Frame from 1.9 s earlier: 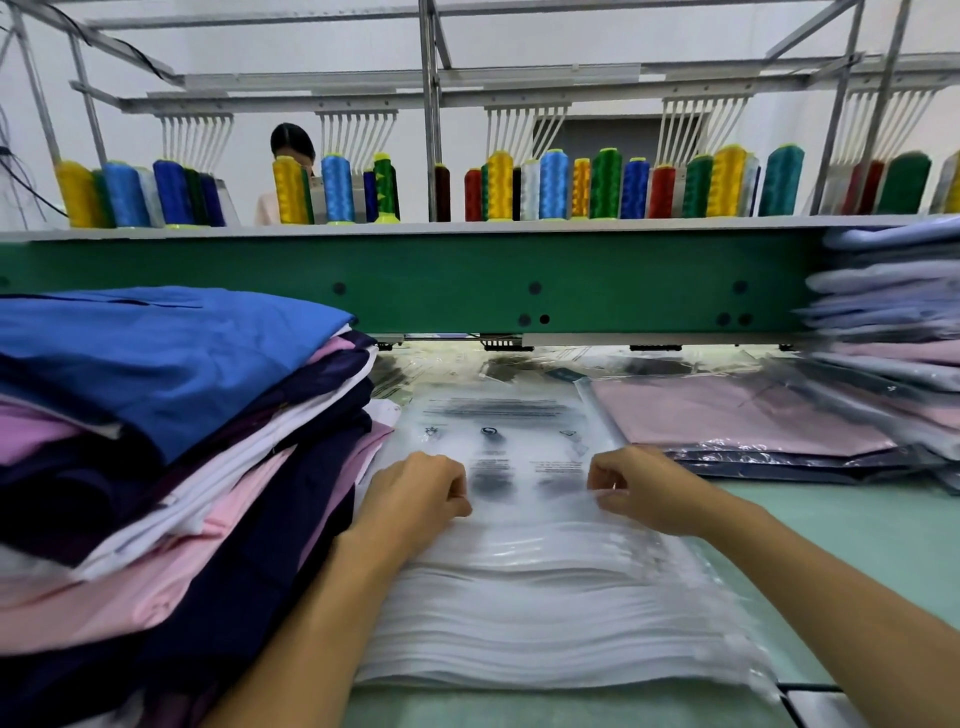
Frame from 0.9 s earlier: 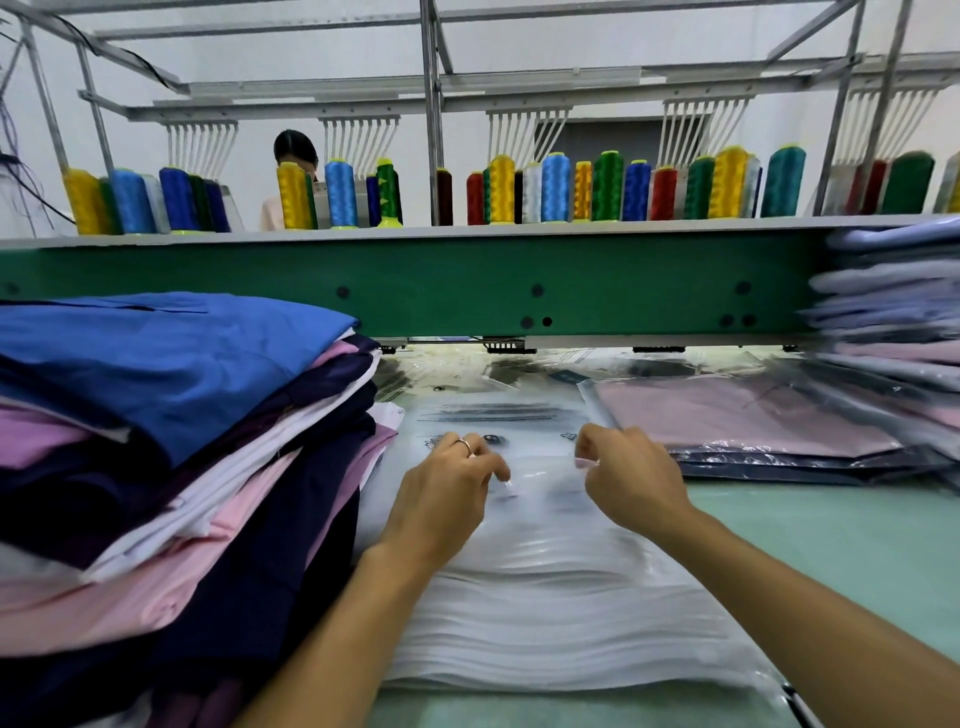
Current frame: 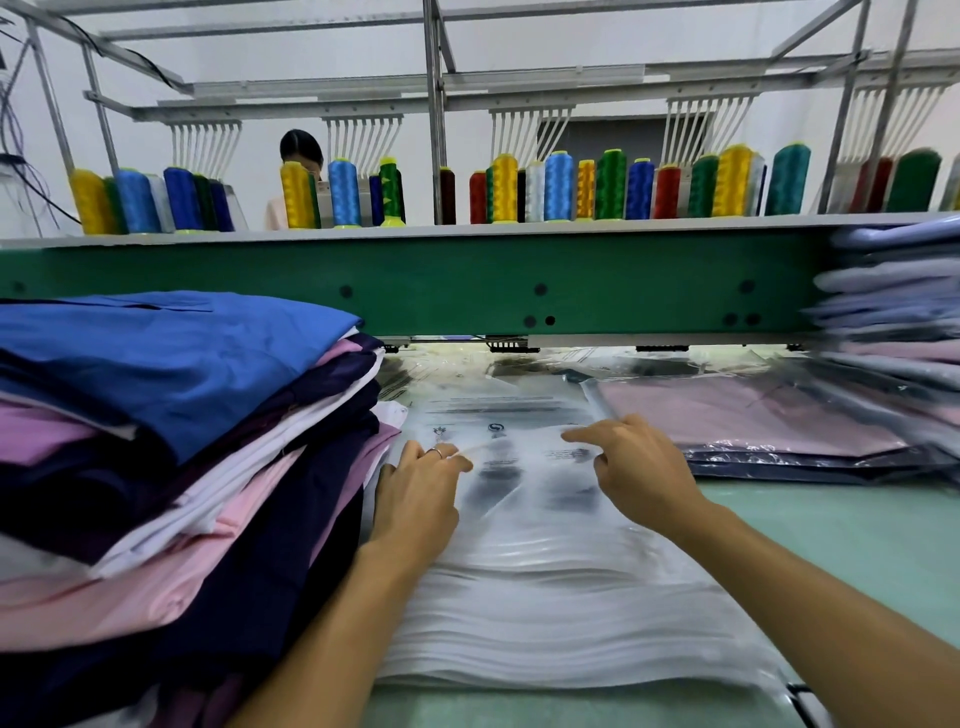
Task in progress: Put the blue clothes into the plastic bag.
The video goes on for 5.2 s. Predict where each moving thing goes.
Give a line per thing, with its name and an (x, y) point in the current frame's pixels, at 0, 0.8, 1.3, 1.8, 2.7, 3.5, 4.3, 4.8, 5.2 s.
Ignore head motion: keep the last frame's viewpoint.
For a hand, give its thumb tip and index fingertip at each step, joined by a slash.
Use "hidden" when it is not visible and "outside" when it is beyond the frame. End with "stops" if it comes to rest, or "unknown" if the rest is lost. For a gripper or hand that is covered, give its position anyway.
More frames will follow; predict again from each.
folded blue garment: (165, 357) (165, 357) (165, 357) (165, 357) (161, 339) (165, 342) (172, 340) (225, 337) (273, 361)
clear plastic zip bag: (513, 455) (517, 455) (503, 461) (430, 452) stops
left hand: (424, 486)/(470, 443) (439, 487)/(472, 479) (510, 520)/(488, 500) (428, 387)/(419, 348) (59, 304)/(18, 345) (3, 304)/outside (45, 297)/outside (271, 225)/(251, 260) (275, 302)/(234, 304)
right hand: (615, 453)/(566, 421) (610, 467)/(558, 431) (550, 510)/(553, 507) (447, 395)/(420, 403) (283, 324)/(287, 316) (243, 336)/(266, 329) (239, 305)/(249, 304) (286, 251)/(261, 274) (280, 304)/(279, 310)

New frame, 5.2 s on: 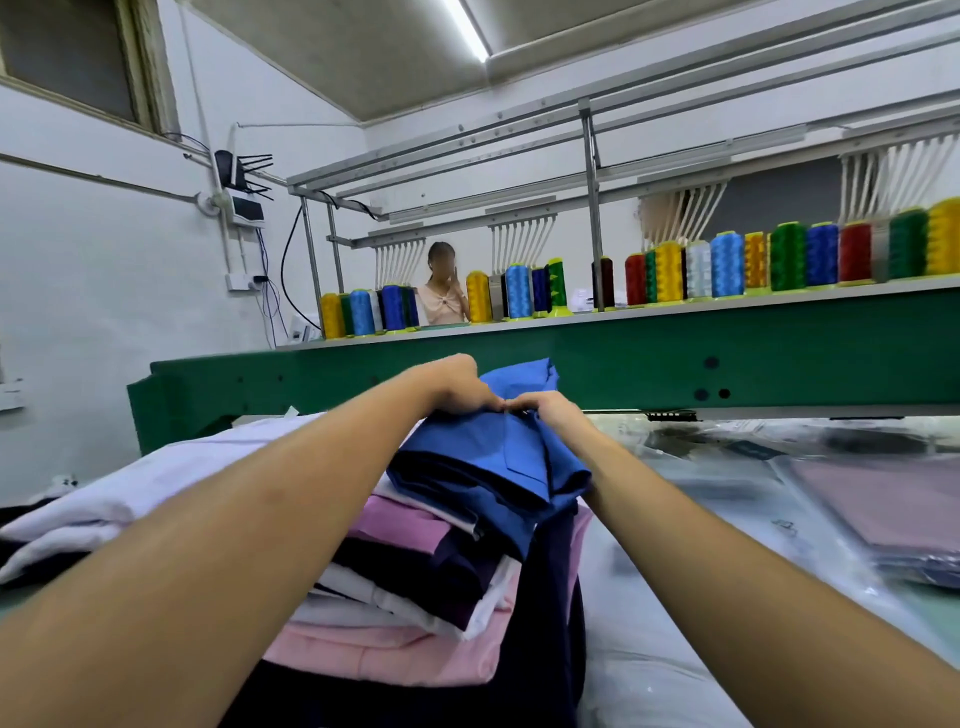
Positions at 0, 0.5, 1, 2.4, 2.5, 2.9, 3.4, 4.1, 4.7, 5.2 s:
folded blue garment: (495, 450) (719, 459) (858, 543) (839, 621) (829, 616) (777, 586) (733, 552) (756, 554) (746, 542) (723, 521)
clear plastic zip bag: (645, 548) (645, 548) (730, 557) (733, 533) (729, 533) (729, 511) (711, 498) (743, 513) (736, 519) (727, 520)
left hand: (509, 407)/(473, 408) (682, 431)/(657, 411) (688, 610)/(691, 592) (722, 450)/(718, 453) (738, 466)/(732, 469) (761, 440)/(755, 438) (747, 474)/(736, 476) (739, 504)/(730, 506) (731, 516)/(720, 521) (720, 603)/(685, 543)
right hand: (506, 406)/(505, 411) (709, 417)/(708, 401) (842, 492)/(826, 476) (800, 553)/(757, 541) (795, 539)/(746, 525) (716, 488)/(708, 493) (717, 469)/(705, 459) (686, 530)/(685, 512) (687, 600)/(678, 551) (777, 604)/(726, 542)

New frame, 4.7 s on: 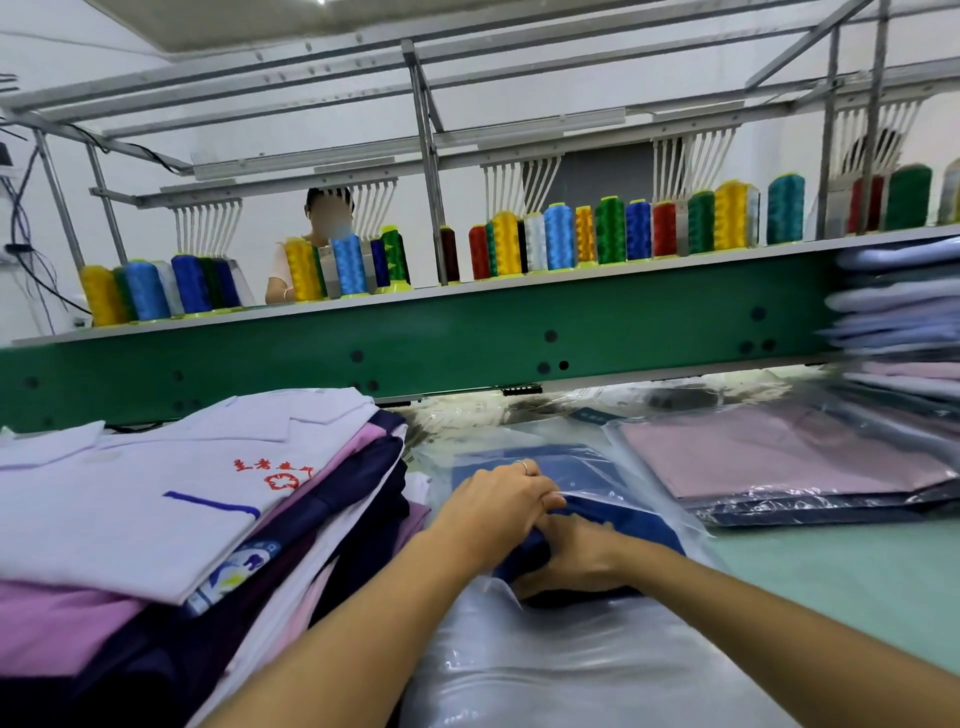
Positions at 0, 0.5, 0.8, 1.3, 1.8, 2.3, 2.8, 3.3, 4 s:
folded blue garment: (578, 513) (559, 496) (550, 502) (549, 513) (554, 503) (563, 526) (554, 538) (559, 543) (550, 538)
clear plastic zip bag: (562, 498) (558, 496) (550, 496) (549, 507) (553, 499) (563, 522) (554, 535) (559, 539) (550, 537)
left hand: (556, 496)/(549, 501) (549, 588)/(518, 529) (491, 570)/(504, 545) (508, 608)/(510, 562) (509, 574)/(508, 532) (463, 597)/(492, 578) (433, 632)/(453, 623) (456, 557)/(457, 554) (525, 474)/(514, 457)
right hand: (518, 591)/(515, 536) (602, 571)/(560, 517) (652, 567)/(629, 561) (649, 580)/(625, 474) (652, 520)/(655, 520) (705, 573)/(669, 577) (698, 601)/(680, 610) (659, 545)/(651, 568) (531, 476)/(536, 450)

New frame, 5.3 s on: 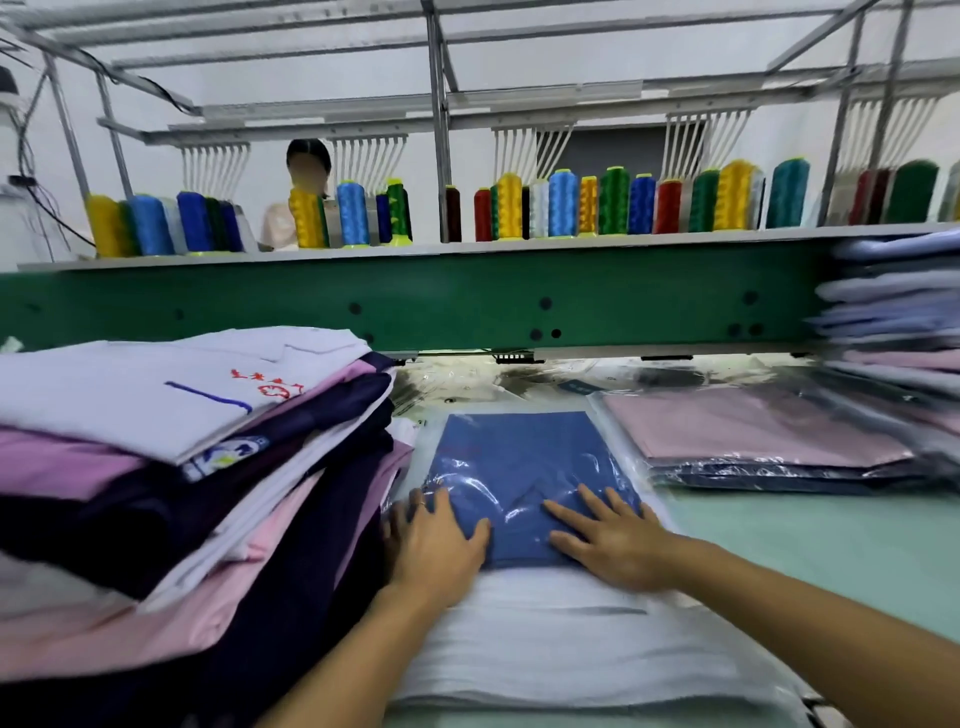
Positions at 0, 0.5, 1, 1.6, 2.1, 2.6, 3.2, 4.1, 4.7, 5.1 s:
folded blue garment: (522, 483) (524, 484) (550, 487) (556, 484) (553, 483) (517, 484) (525, 479) (546, 463) (552, 367) (616, 373)
clear plastic zip bag: (522, 483) (524, 483) (550, 487) (556, 483) (553, 482) (517, 483) (525, 478) (546, 463) (548, 363) (608, 371)
left hand: (484, 515)/(447, 494) (437, 482)/(415, 463) (491, 543)/(484, 559) (495, 490)/(463, 534) (468, 474)/(440, 507) (406, 457)/(416, 488) (392, 461)/(397, 489) (512, 438)/(509, 432) (489, 291)/(498, 284) unknown
right hand: (550, 538)/(548, 501) (575, 515)/(582, 487) (502, 528)/(502, 528) (490, 513)/(497, 505) (500, 508)/(515, 511) (573, 483)/(590, 481) (645, 466)/(657, 461) (618, 485)/(631, 478) (613, 430)/(602, 443) unknown

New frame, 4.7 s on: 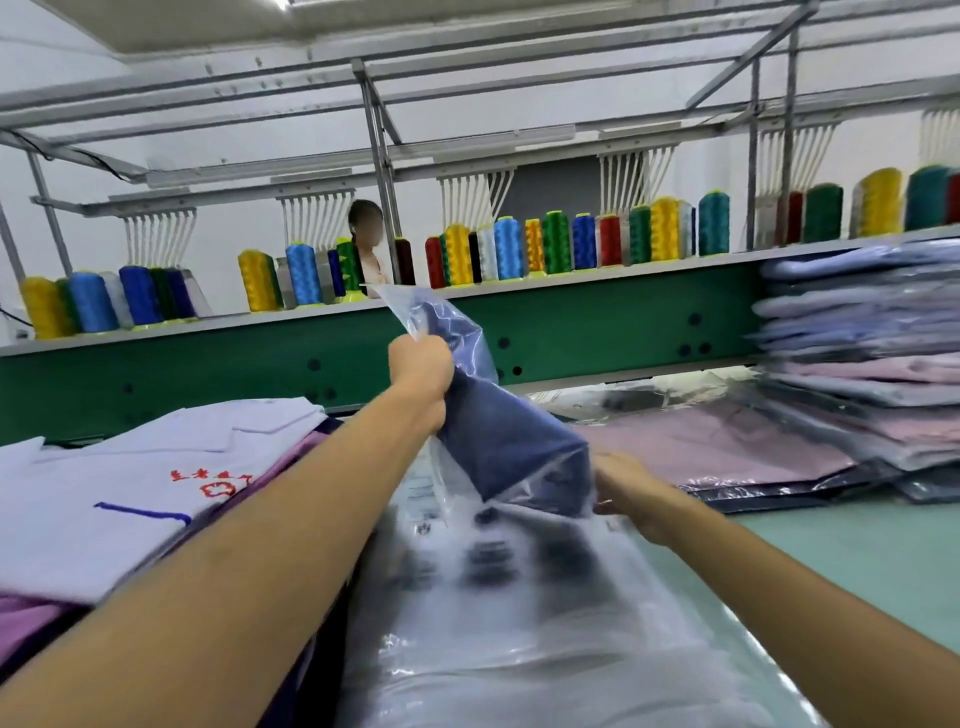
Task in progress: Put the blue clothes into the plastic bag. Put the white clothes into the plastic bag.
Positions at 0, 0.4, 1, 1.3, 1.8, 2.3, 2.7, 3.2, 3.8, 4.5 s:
folded blue garment: (502, 428) (570, 422) (640, 416) (684, 441) (690, 450) (708, 447) stops
clear plastic zip bag: (498, 423) (563, 419) (630, 415) (679, 441) (686, 450) (703, 447) stops
clear plastic zip bag: (492, 552) (492, 552) (492, 552) (492, 552) (492, 552) (492, 552) (492, 552) (492, 552) (492, 552) (495, 531)

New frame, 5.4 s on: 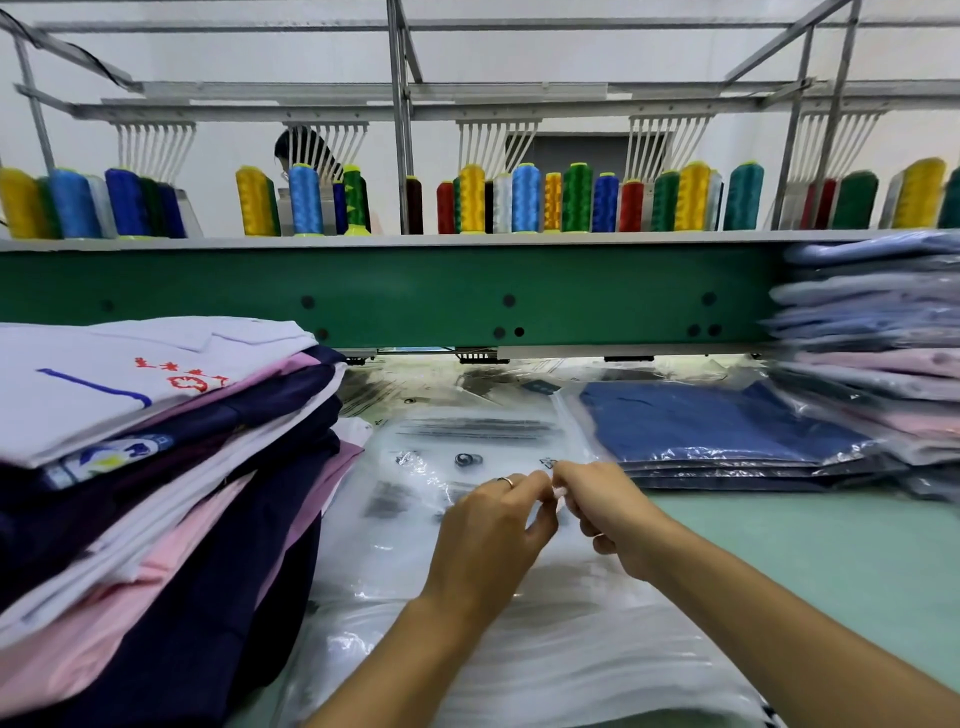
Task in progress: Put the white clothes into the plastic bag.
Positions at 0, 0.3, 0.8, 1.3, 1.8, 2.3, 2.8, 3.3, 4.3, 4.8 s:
clear plastic zip bag: (468, 492) (466, 494) (466, 489) (473, 481) (492, 474) (490, 473) (481, 477) stops
left hand: (551, 498)/(550, 493) (566, 512)/(557, 494) (572, 513)/(556, 491) (512, 497)/(496, 507) (375, 502)/(377, 498) (447, 531)/(429, 527) (431, 474)/(421, 482) (385, 514)/(432, 462) (390, 533)/(434, 511) (444, 530)/(456, 507)
right hand: (563, 486)/(565, 494) (572, 504)/(574, 507) (569, 491)/(570, 498) (578, 451)/(571, 469) (644, 450)/(635, 452) (614, 513)/(609, 498) (542, 481)/(556, 472) (603, 508)/(533, 448) (628, 507)/(543, 490) (556, 535)/(564, 537)

